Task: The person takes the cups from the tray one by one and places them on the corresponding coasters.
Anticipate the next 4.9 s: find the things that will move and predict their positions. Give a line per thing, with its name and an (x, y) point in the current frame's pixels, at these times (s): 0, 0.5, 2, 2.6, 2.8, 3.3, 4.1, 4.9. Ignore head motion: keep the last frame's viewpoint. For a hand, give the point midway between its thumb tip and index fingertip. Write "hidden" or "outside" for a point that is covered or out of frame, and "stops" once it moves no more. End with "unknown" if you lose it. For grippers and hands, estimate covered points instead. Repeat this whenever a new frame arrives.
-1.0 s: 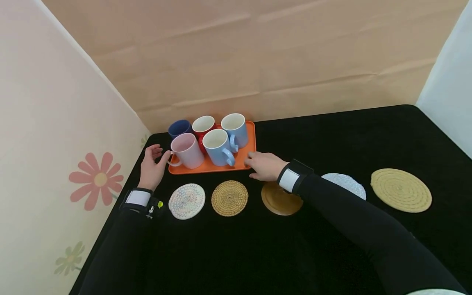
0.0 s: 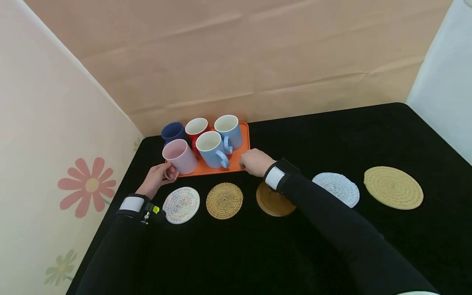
pink mug: (179, 157) (181, 156) (166, 167) (165, 191) (165, 193) (169, 194) stops
left hand: (174, 168) (171, 168) (156, 185) (156, 211) (156, 214) (162, 216) stops
right hand: (247, 170) (247, 170) (249, 174) (278, 184) (289, 182) (299, 181) (302, 184) (306, 185)

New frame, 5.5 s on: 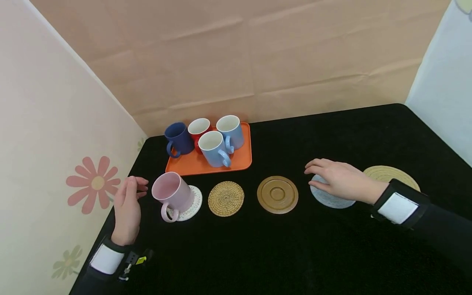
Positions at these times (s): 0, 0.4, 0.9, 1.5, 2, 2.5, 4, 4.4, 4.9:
light blue mug: (213, 149) (213, 149) (213, 149) (214, 148) (214, 149) (214, 151) (219, 175) (217, 181) (217, 186)
left hand: (141, 181) (185, 166) (218, 159) (230, 155) (227, 159) (221, 163) (221, 193) (219, 201) (219, 207)
right hand: (314, 181) (319, 182) (319, 185) (315, 189) (299, 189) (275, 176) (231, 174) (229, 181) (229, 186)

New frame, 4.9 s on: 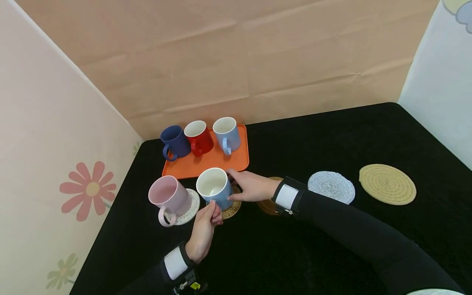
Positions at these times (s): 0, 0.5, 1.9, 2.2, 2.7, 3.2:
left hand: (217, 210) (219, 211) (219, 211) (221, 211) (198, 196) (212, 142)
right hand: (227, 188) (229, 190) (229, 190) (230, 189) (246, 182) (271, 175)

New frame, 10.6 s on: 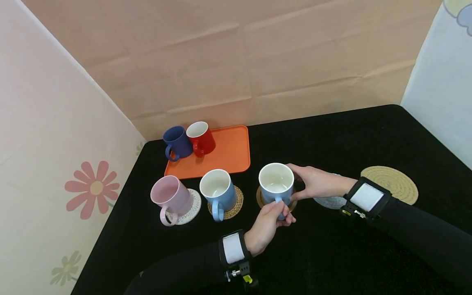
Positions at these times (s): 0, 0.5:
left hand: (291, 211) (271, 206)

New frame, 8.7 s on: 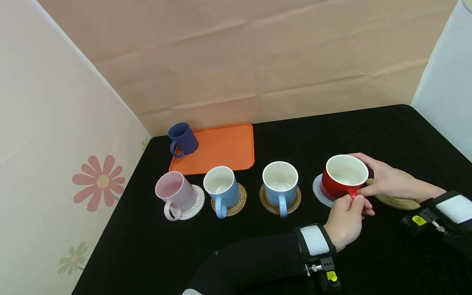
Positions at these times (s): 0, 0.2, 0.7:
left hand: (375, 204) (376, 204) (365, 206)

